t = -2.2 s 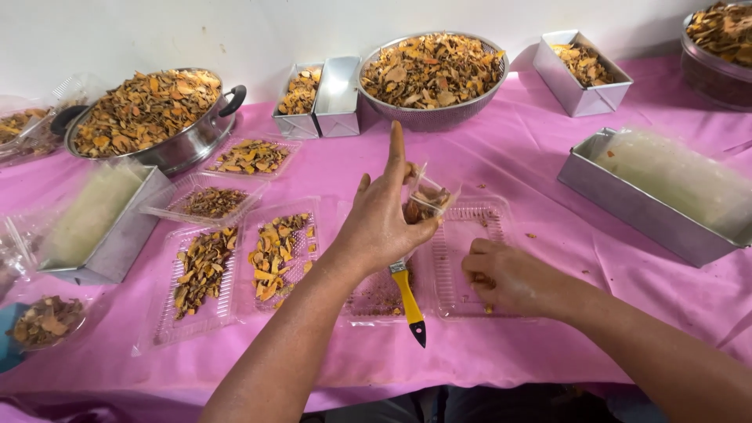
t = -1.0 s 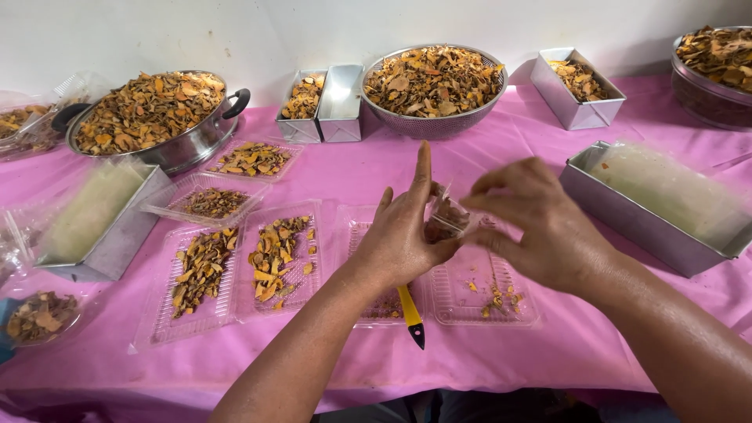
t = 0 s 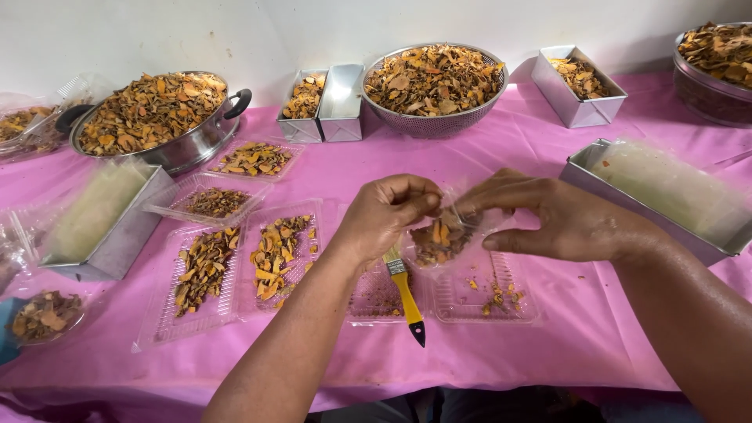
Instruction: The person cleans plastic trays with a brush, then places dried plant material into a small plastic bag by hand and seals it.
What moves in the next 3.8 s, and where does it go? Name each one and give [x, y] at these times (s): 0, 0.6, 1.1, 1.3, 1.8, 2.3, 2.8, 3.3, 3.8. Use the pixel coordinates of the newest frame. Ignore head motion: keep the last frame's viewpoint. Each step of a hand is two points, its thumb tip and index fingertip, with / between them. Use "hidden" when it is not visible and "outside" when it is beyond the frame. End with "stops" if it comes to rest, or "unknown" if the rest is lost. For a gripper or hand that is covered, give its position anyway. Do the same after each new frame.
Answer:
small clear zip bag of dried plant pieces: [442, 233] [437, 225] [419, 217] [414, 208] [416, 209] [417, 208] [420, 210] [443, 223] [428, 217]
left hand: [433, 202]/[439, 196] [425, 195]/[432, 190] [394, 192]/[399, 183] [385, 180]/[387, 174] [386, 181]/[389, 175] [388, 180]/[390, 174] [392, 192]/[395, 179] [426, 198]/[428, 195] [400, 198]/[405, 187]
right hand: [485, 248]/[456, 211] [474, 225]/[460, 211] [508, 281]/[492, 263] [517, 308]/[507, 298] [493, 294]/[481, 292] [492, 315]/[474, 318] [499, 320]/[491, 327] [475, 182]/[465, 170] [503, 260]/[499, 269]

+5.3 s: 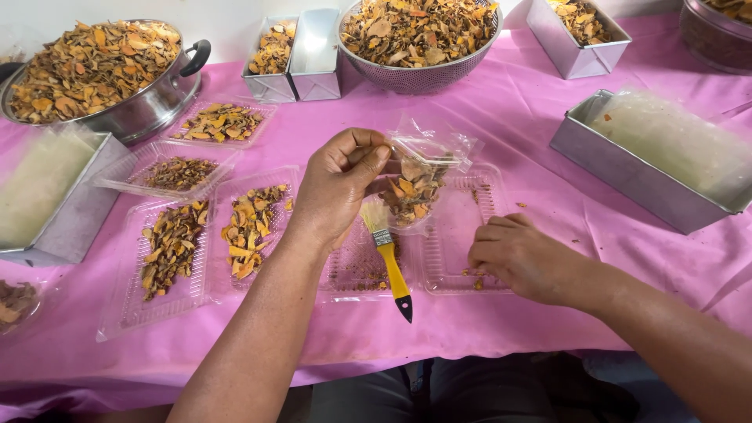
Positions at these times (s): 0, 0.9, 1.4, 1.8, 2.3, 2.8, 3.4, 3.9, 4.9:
small clear zip bag of dried plant pieces: [417, 181] [419, 177] [423, 182] [436, 186] [440, 168] [439, 157] [430, 166] [452, 137] [451, 142]
left hand: [385, 150]/[388, 144] [387, 157]/[393, 143] [396, 158]/[398, 150] [409, 158]/[414, 155] [421, 141]/[425, 130] [416, 124]/[422, 119] [413, 139]/[422, 132] [424, 105]/[422, 97] [439, 105]/[441, 102]
right hand: [478, 272]/[482, 272] [474, 281]/[470, 284] [487, 239]/[485, 242] [477, 121]/[464, 113] [472, 169]/[455, 159] [470, 136]/[452, 137] [453, 155]/[464, 191] [475, 109]/[471, 98] [453, 106]/[451, 108]

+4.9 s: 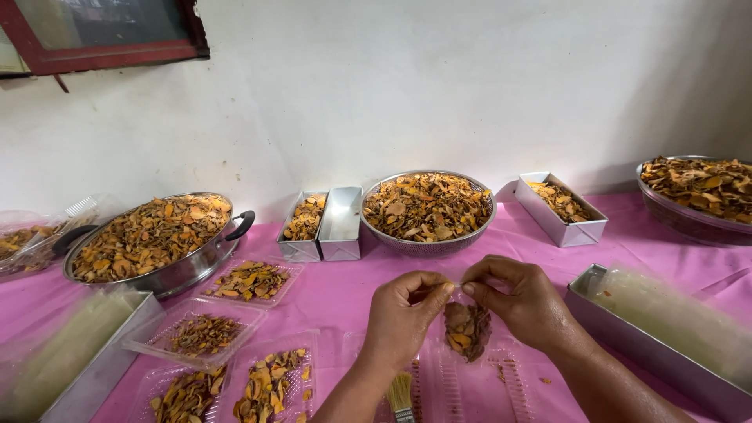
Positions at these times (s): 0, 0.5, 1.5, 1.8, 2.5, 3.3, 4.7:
small clear zip bag of dried plant pieces: [466, 322] [466, 325] [454, 323] [448, 308] [453, 307] [459, 249] [495, 268]
yellow-handled brush: [403, 410] [403, 410] [403, 410] [403, 410] [403, 410] [403, 410] outside
left hand: [453, 290]/[453, 286] [448, 294]/[451, 287] [447, 292]/[445, 292] [438, 285]/[432, 283] [433, 280]/[431, 275] [429, 293]/[436, 278] [308, 393]/[332, 320]
right hand: [465, 288]/[463, 290] [467, 293]/[463, 292] [463, 294]/[471, 299] [474, 287]/[478, 288] [484, 271]/[482, 274] [507, 248]/[505, 245] outside

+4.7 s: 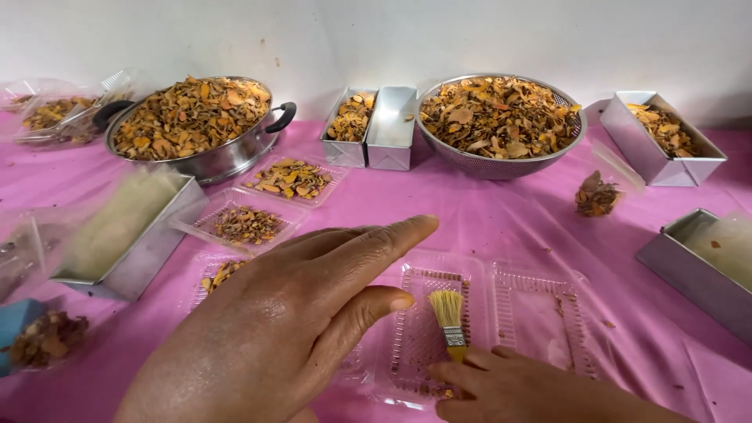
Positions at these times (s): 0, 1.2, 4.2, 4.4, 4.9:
yellow-handled brush: [455, 344] [579, 391] [586, 243] [672, 241] [607, 269]
clear clamshell tray of dried plant slices: [221, 277] [269, 314] [497, 344] [531, 346] [543, 338]
left hand: [393, 303]/[425, 225] [268, 386]/[273, 350] [478, 332]/[480, 314] outside/[555, 420] [415, 243]/[422, 232]
right hand: outside/[447, 413] [507, 413]/[484, 399] [502, 228]/[494, 201] [610, 227]/[608, 203] [591, 262]/[572, 244]

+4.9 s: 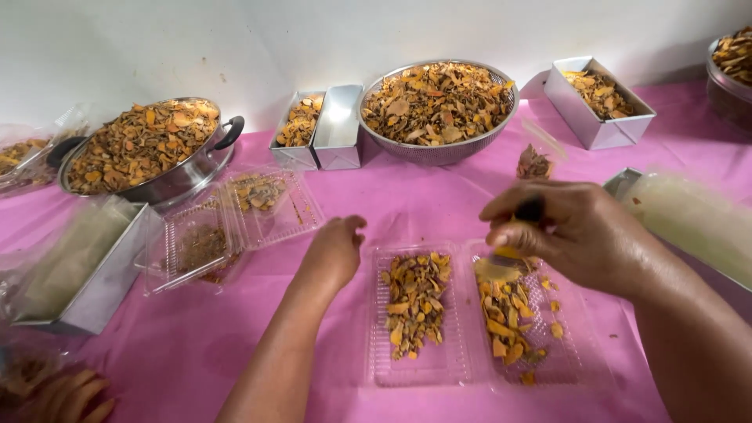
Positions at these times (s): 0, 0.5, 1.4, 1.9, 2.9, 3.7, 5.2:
yellow-handled brush: [512, 241] [438, 268] [448, 247] [435, 264] [481, 273] [459, 291] [495, 264]
clear clamshell tray of dried plant slices: [463, 314] [456, 314] [464, 297] [462, 297] [451, 296] [451, 295] [438, 298]
left hand: [359, 239]/[368, 228] [368, 263]/[385, 260] [374, 253]/[390, 254] [375, 254]/[389, 257] [376, 256]/[390, 258] [381, 255]/[384, 262] [430, 329]/[431, 333]
right hand: [495, 237]/[483, 222] [446, 277]/[435, 267] [456, 258]/[446, 248] [438, 274]/[431, 265] [483, 271]/[471, 270] [451, 289]/[451, 297] [496, 257]/[487, 256]

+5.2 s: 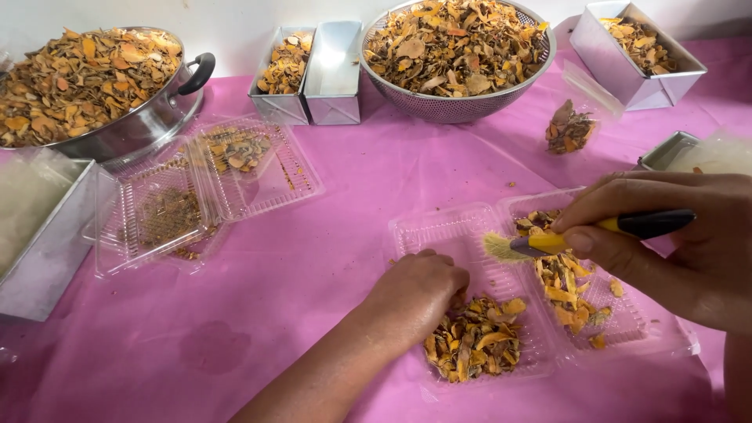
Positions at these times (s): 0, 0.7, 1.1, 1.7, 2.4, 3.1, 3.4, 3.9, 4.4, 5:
yellow-handled brush: [570, 239] [558, 215] [559, 210] [564, 202] [556, 198] [562, 196] [563, 202] [539, 237] [584, 213] [571, 217]
left hand: [448, 306]/[450, 311] [423, 219]/[425, 222] [453, 289]/[464, 286] [446, 256]/[456, 258] [445, 261]/[457, 237] [476, 343]/[481, 350] [468, 355]/[491, 353] [475, 356]/[475, 348] [449, 249]/[454, 239] [440, 229]/[442, 224]
right hand: [573, 231]/[556, 229] [562, 197]/[540, 205] [565, 188]/[549, 196] [584, 179]/[558, 185] [561, 176]/[549, 181] [578, 170]/[561, 176] [579, 177]/[557, 183] [543, 228]/[541, 227] [610, 215]/[606, 206] [592, 215]/[587, 211]

